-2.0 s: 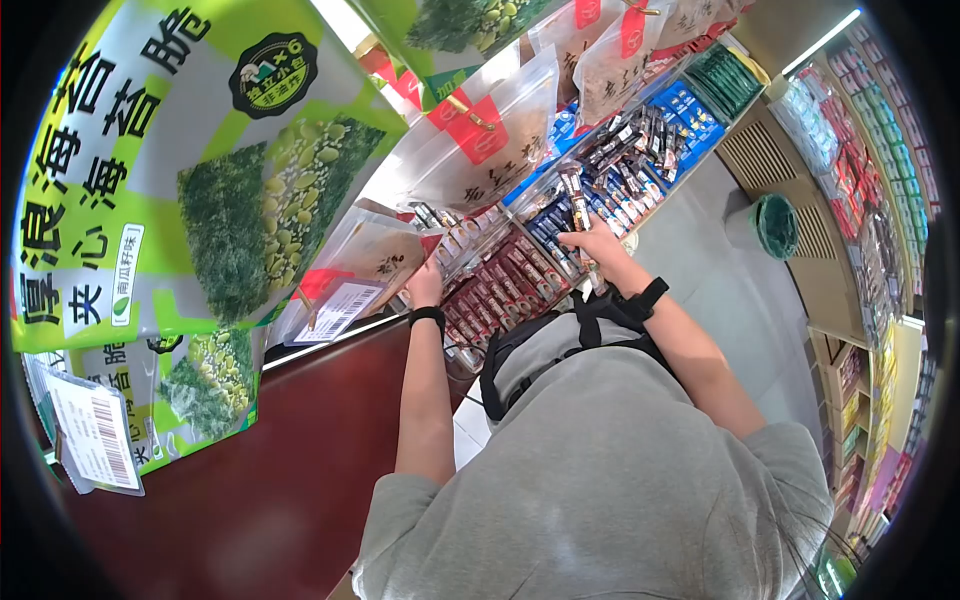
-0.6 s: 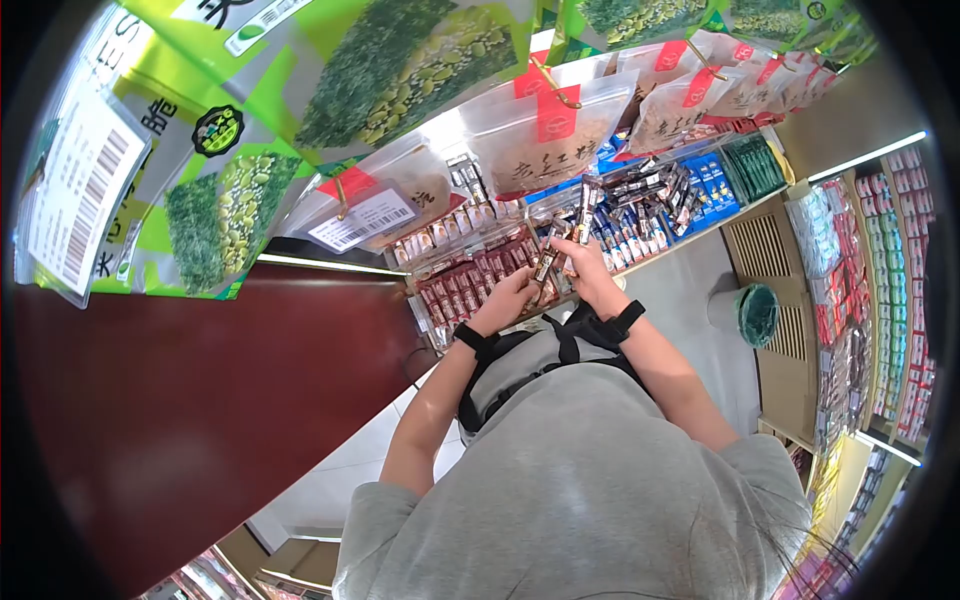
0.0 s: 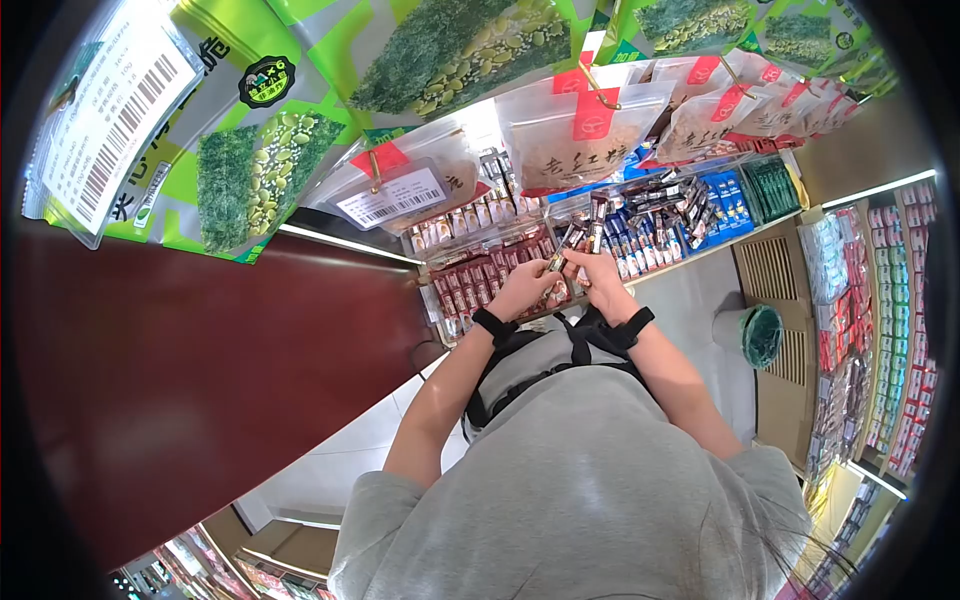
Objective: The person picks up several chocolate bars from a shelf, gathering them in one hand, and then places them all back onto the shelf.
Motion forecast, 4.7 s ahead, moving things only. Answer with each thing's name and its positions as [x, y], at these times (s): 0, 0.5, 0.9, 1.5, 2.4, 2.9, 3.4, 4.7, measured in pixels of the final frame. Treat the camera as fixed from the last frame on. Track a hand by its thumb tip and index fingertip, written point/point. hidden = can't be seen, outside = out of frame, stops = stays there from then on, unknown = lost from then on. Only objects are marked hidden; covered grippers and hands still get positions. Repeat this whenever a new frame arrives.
bunch of brown chocolate bars: [594, 243] [608, 249] [627, 245] [626, 237] stops
brown chocolate bar: [561, 253] [500, 236] hidden hidden hidden hidden hidden hidden
left hand: [558, 276]/[556, 277] [500, 257]/[499, 260] [429, 214]/[429, 217] [430, 213]/[422, 209] [433, 220]/[420, 219] [438, 214]/[431, 210] [451, 220]/[444, 215] [458, 231]/[452, 215]
right hand: [567, 252]/[578, 249] [587, 246]/[591, 245] [603, 245]/[608, 244] [605, 238]/[608, 237] stops

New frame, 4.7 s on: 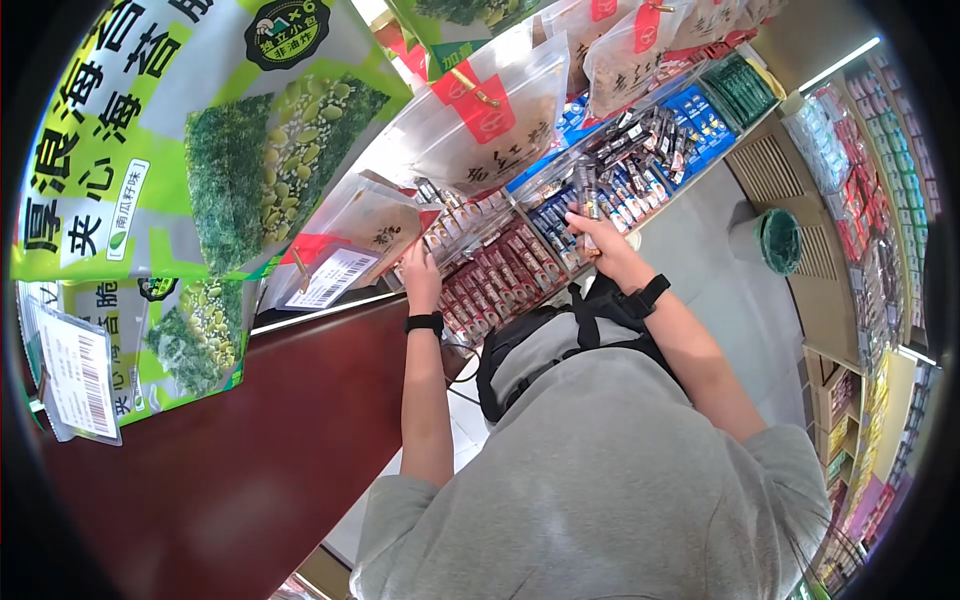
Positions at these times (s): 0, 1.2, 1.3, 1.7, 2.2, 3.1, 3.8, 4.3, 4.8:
bunch of brown chocolate bars: [588, 206] [555, 241] [556, 246] [575, 237] [584, 237] [574, 233] [557, 241] [505, 261] [487, 283]
brown chocolate bar: hidden [519, 256] [488, 251] hidden hidden hidden hidden hidden hidden
left hand: [428, 254]/[418, 241] [528, 250]/[531, 252] [497, 246]/[502, 249] [389, 255]/[386, 256] [393, 245]/[383, 240] [426, 248]/[412, 248] [424, 248]/[411, 244] [497, 259]/[498, 253] [487, 278]/[485, 276]
right hand: [570, 217]/[572, 209] [544, 272]/[548, 274] [543, 274]/[546, 277] [566, 243]/[568, 246] [575, 248]/[577, 251] [566, 244]/[569, 244] [552, 256]/[544, 245] [532, 288]/[530, 285] [516, 311]/[517, 311]

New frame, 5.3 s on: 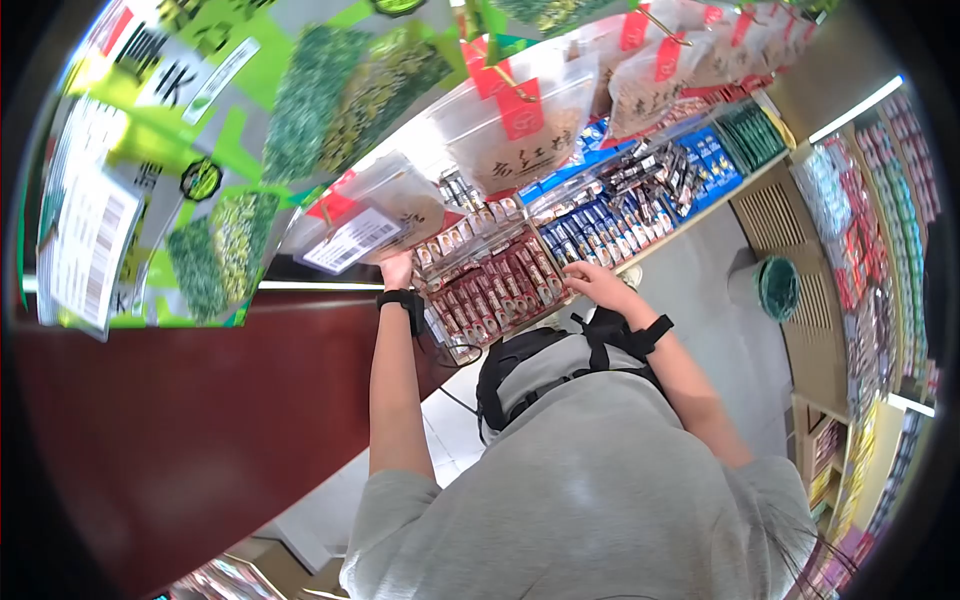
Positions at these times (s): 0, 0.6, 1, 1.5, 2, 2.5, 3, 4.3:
left hand: [408, 252]/[408, 252] [413, 239]/[401, 231] [405, 239]/[402, 233] [404, 248]/[403, 238] [429, 252]/[407, 249] [439, 249]/[417, 247] [523, 251]/[516, 235] [643, 199]/[623, 165]
right hand: [566, 283]/[565, 273] [590, 272]/[589, 266] [580, 270]/[578, 262] [580, 266]/[577, 257] [575, 263]/[572, 257] [605, 251]/[600, 245] [673, 224]/[668, 222] [667, 160]/[693, 185]

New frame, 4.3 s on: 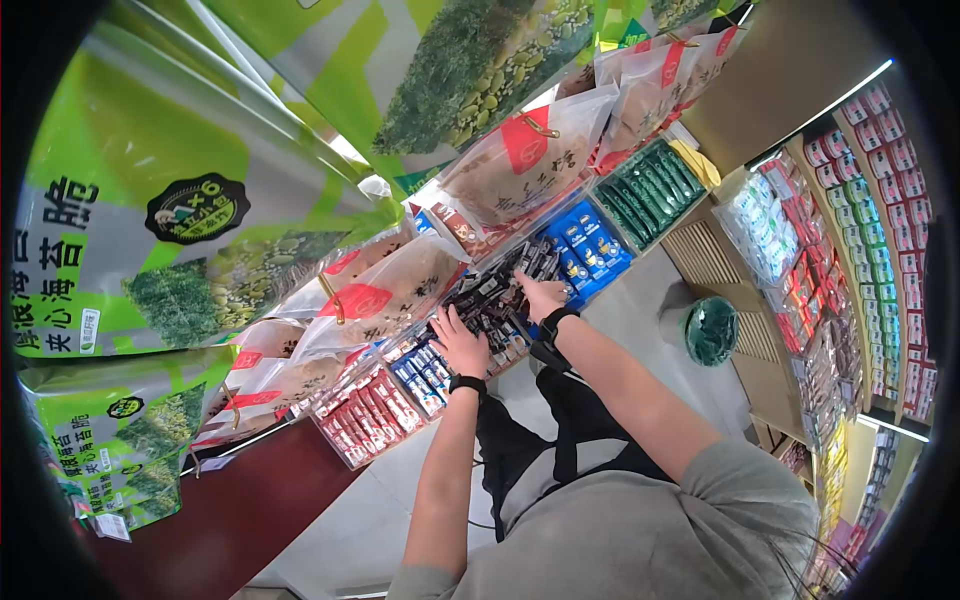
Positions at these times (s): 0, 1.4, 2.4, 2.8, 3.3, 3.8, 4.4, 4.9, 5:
large bunch of brown chocolate bars: [528, 270] [544, 273] [445, 409] [363, 454] [356, 463] [420, 457] [442, 441] [431, 424] [429, 422]
brown chocolate bar: hidden hidden [397, 433] [362, 474] [358, 466] [396, 462] [407, 449] [391, 446] [390, 449]
left hand: [480, 334]/[449, 307] [493, 332]/[460, 310] [396, 445]/[414, 449] [366, 487]/[378, 476] [356, 471]/[367, 472] [388, 470]/[401, 471] [401, 457]/[407, 461] [390, 458]/[387, 439] [390, 461]/[383, 439]
right hand: [513, 276]/[558, 288] [530, 284]/[533, 275] [430, 445]/[429, 408] [355, 475]/[351, 455] [346, 472]/[354, 461] [397, 465]/[415, 453] [417, 449]/[436, 439] [407, 439]/[421, 428] [405, 436]/[419, 425]

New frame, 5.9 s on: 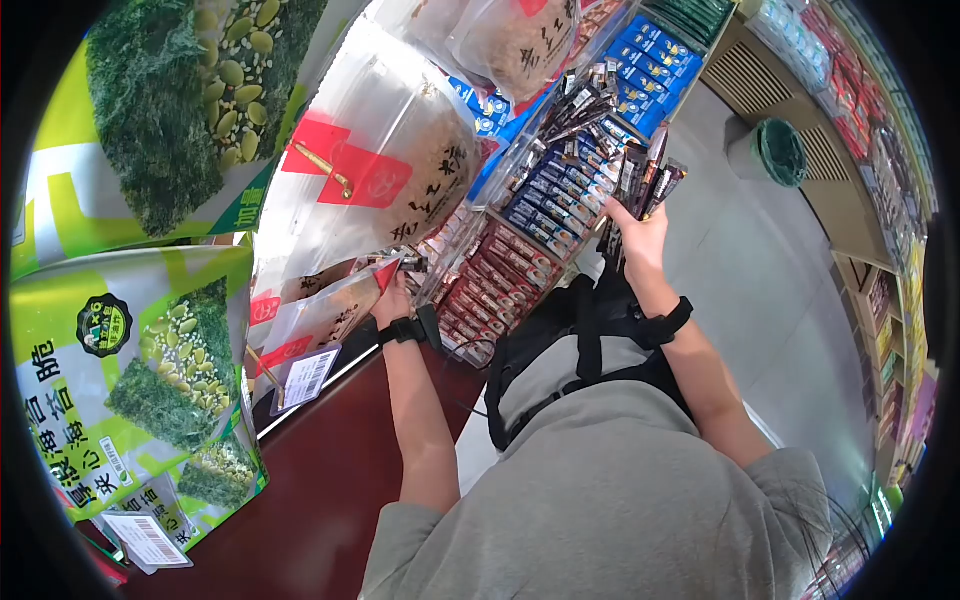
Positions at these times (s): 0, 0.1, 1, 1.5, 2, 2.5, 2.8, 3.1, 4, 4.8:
large bunch of brown chocolate bars: [642, 187] [643, 185] [638, 195] [634, 191] [641, 198] [638, 194] [625, 199] [578, 196] [599, 197] [595, 199]
brown chocolate bar: hidden hidden hidden hidden hidden hidden hidden [553, 197] [557, 236] [547, 259]
left hand: [375, 271]/[376, 262] [369, 270]/[367, 261] [383, 253]/[379, 249] [389, 264]/[382, 260] [387, 261]/[380, 257] [396, 246]/[388, 242] [415, 254]/[407, 249] [546, 250]/[538, 224] [558, 244]/[569, 246] [538, 246]/[537, 266]
right hand: [608, 202]/[628, 187] [609, 198]/[629, 184] [608, 204]/[623, 195] [603, 205]/[619, 191] [611, 204]/[627, 193] [608, 201]/[625, 189] [606, 201]/[607, 193] [563, 226]/[567, 208] stops

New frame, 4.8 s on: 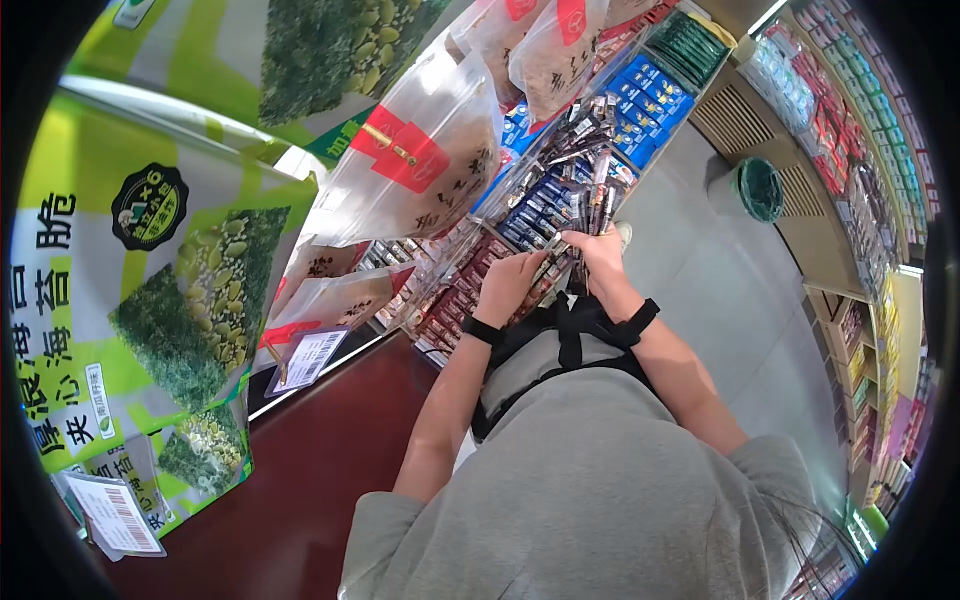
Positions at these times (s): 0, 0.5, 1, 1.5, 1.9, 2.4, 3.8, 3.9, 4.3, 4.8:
large bunch of brown chocolate bars: [594, 214] [587, 219] [576, 215] [597, 210] [601, 211] [606, 210] [561, 190] [581, 188] [595, 194] [588, 182]
brown chocolate bar: [546, 267] [529, 267] [461, 243] hidden hidden hidden hidden hidden hidden hidden
brown chocolate bar: hidden hidden hidden hidden hidden hidden [531, 233] [549, 240] [573, 254] [571, 249]
left hand: [539, 254]/[535, 274] [507, 278]/[508, 284] [436, 256]/[439, 254] [376, 248]/[381, 243] [404, 236]/[408, 234] [400, 235]/[400, 233] [549, 267]/[547, 244] [559, 266]/[567, 247] [582, 268]/[575, 258] [579, 272]/[577, 271]
right hand: [564, 234]/[574, 224] [560, 244]/[566, 232] [550, 237]/[556, 231] [571, 220]/[578, 213] [578, 221]/[585, 217] [578, 220]/[585, 215] [550, 235]/[547, 216] [565, 236]/[560, 217] [580, 241]/[582, 221] [570, 221]/[571, 201]

